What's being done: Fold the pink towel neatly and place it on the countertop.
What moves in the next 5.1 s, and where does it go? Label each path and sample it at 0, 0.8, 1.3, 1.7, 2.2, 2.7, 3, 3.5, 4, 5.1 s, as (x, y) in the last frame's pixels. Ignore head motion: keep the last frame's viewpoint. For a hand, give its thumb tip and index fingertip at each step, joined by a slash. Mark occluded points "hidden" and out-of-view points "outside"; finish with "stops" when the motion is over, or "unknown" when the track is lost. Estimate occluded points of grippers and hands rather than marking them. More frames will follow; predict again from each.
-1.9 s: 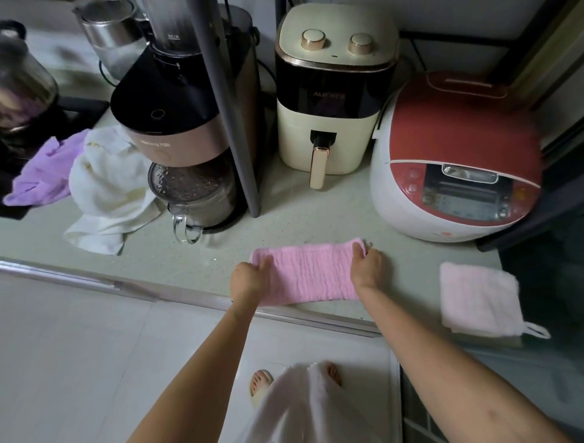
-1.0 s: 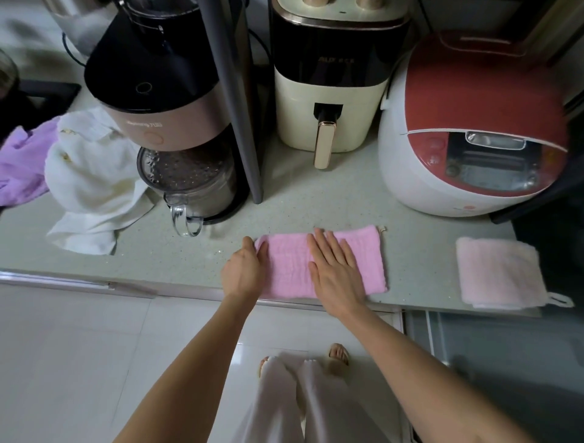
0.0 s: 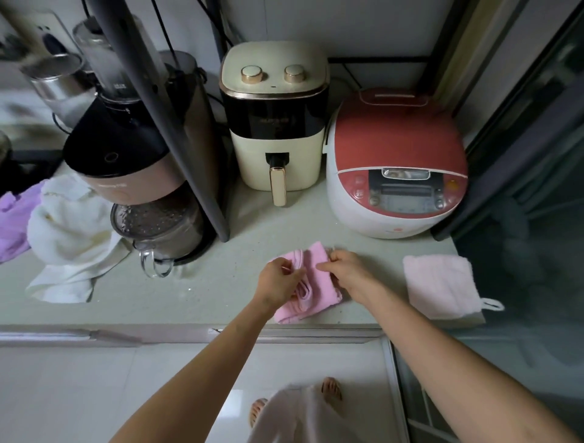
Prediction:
pink towel: (310, 284) (278, 258) (285, 258) (299, 257) (298, 240) (278, 259) (314, 258) (352, 292) (427, 261) (448, 281)
left hand: (303, 268)/(298, 274) (257, 292)/(282, 255) (266, 274)/(261, 257) (277, 249)/(268, 259) (271, 217)/(260, 203) (252, 266)/(262, 243) (262, 282)/(290, 257) (335, 249)/(337, 270) (410, 246)/(440, 271) (423, 253)/(411, 266)
right hand: (316, 269)/(318, 263) (279, 269)/(283, 245) (312, 250)/(300, 237) (322, 223)/(323, 222) (315, 196)/(322, 205) (304, 235)/(293, 244) (345, 234)/(350, 237) (382, 265)/(387, 272) (429, 263)/(438, 254) (467, 260)/(455, 252)

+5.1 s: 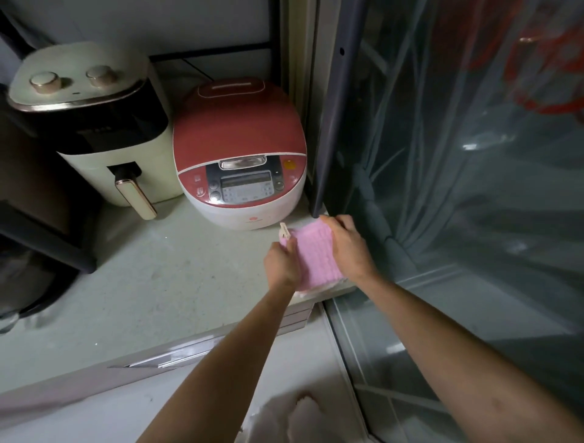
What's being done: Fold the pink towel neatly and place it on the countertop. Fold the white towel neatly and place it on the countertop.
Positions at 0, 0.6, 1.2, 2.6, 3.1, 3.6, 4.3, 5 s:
pink towel: (315, 255) (311, 260) (271, 271) hidden hidden (184, 343) stops
left hand: (289, 234)/(287, 249) (287, 239)/(293, 259) (244, 255)/(247, 275) outside outside unknown
right hand: (323, 232)/(311, 227) (323, 238)/(323, 222) (298, 240)/(300, 224) outside outside unknown

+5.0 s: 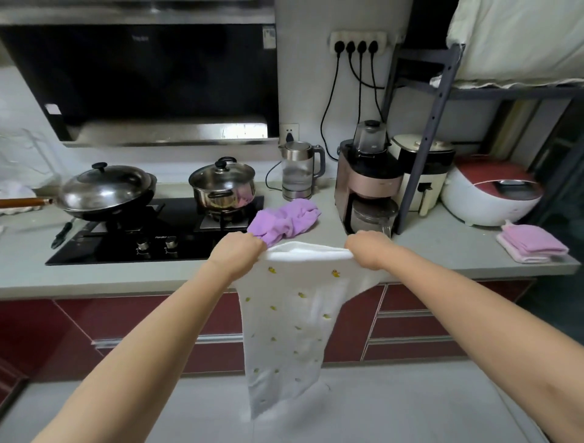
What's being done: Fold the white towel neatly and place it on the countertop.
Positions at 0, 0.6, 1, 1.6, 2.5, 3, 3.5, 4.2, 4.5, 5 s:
white towel with yellow motifs: (292, 315) (297, 235) (299, 206) (302, 229) (296, 242) (302, 237) (300, 243) (300, 234) (301, 229) (304, 224)
left hand: (252, 252)/(252, 250) (243, 166)/(251, 157) (257, 141)/(265, 128) (262, 167)/(270, 165) (261, 263)/(265, 257) (268, 264)/(277, 257) (276, 303)/(279, 284) (287, 269)/(281, 256) (262, 245)/(266, 240) (261, 223)/(258, 226)
right hand: (364, 251)/(356, 253) (349, 167)/(339, 157) (343, 145)/(334, 140) (326, 167)/(320, 162) (331, 259)/(327, 250) (362, 257)/(347, 251) (350, 263)/(346, 270) (334, 233)/(336, 228) (340, 224)/(343, 228) (355, 214)/(356, 210)

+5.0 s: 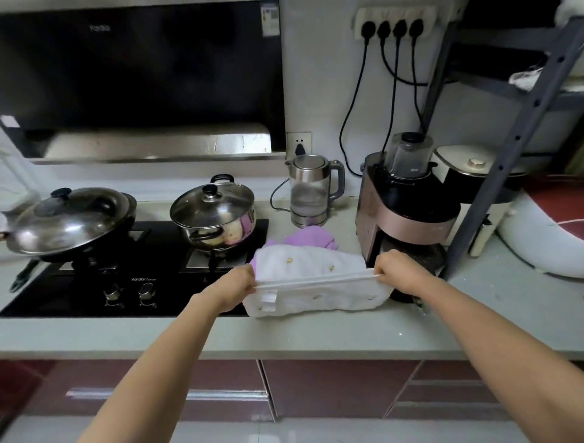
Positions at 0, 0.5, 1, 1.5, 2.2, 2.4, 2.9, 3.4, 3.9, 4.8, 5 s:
white towel with yellow motifs: (315, 281) (315, 269) (313, 267) (317, 258) (308, 262) (306, 255) (302, 227) (298, 200) (301, 297) (310, 318) (307, 312)
left hand: (253, 288)/(250, 291) (241, 258)/(247, 256) (233, 247)/(230, 251) (235, 223)/(239, 212) (227, 190)/(227, 192) (228, 195)/(241, 196) (231, 175)/(240, 167) (231, 183)/(237, 181) (258, 337)/(251, 344) (260, 297)/(255, 302) (259, 280)/(259, 283)
right hand: (388, 277)/(390, 276) (380, 248)/(387, 254) (387, 246)/(386, 249) (392, 235)/(404, 242) (417, 182)/(397, 181) (392, 187)/(388, 185) (361, 167)/(360, 165) (359, 178)/(363, 176) (361, 333)/(378, 323) (349, 288)/(351, 286) (346, 277)/(347, 271)

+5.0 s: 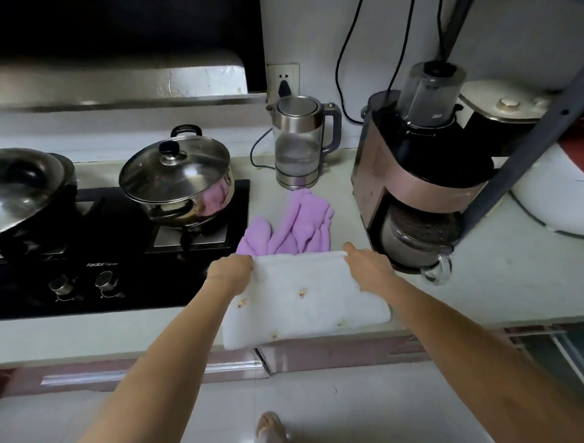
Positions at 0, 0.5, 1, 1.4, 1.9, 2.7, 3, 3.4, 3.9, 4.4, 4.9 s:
white towel with yellow motifs: (305, 298) (299, 298) (302, 295) (303, 294) (315, 259) (299, 263) (293, 265) (294, 274) (294, 257) (295, 251) (294, 247)
left hand: (245, 265)/(245, 266) (247, 261)/(251, 263) (251, 256)/(251, 260) (252, 260)/(254, 258) (284, 234)/(271, 244) (272, 266)/(268, 273) (254, 264)/(254, 270) (281, 219)/(267, 226) (277, 214)/(264, 203) (277, 248)/(254, 234) (261, 276)/(252, 267)
right hand: (349, 254)/(349, 247) (336, 258)/(330, 251) (340, 253)/(336, 250) (331, 261)/(334, 260) (351, 210)/(346, 208) (286, 212)/(278, 207) (285, 227)/(280, 212) (318, 217)/(315, 204) (305, 211)/(308, 199) (293, 239)/(296, 226) (289, 295)/(294, 265)

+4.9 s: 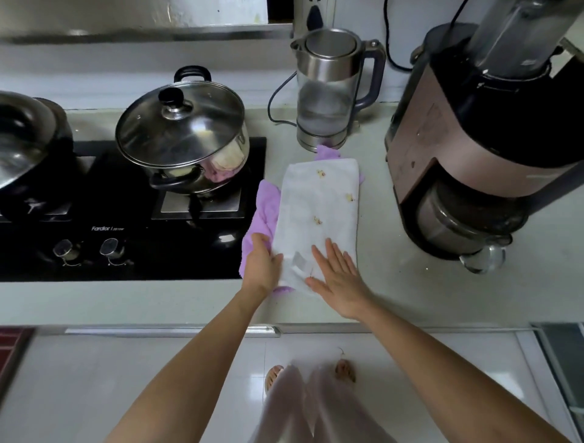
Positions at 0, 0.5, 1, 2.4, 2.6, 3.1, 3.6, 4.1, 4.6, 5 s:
white towel with yellow motifs: (317, 224) (318, 224) (323, 209) (327, 235) (325, 234) (319, 206) (319, 183) (326, 186) (315, 229) (300, 247)
left hand: (278, 255)/(268, 243) (296, 229)/(279, 214) (313, 260)/(319, 248) (294, 198)/(289, 202) (293, 200)/(288, 205) (335, 175)/(334, 171) (302, 159)/(312, 150) (296, 134)/(306, 125) (279, 187)/(275, 198) (279, 232)/(272, 250)
right hand: (309, 278)/(315, 244) (355, 270)/(333, 241) (374, 251)/(356, 248) (351, 207)/(361, 205) (343, 211)/(352, 221) (324, 179)/(337, 161) (351, 218)/(346, 182) (356, 166)/(372, 170) (341, 180)/(352, 183) (315, 236)/(332, 230)

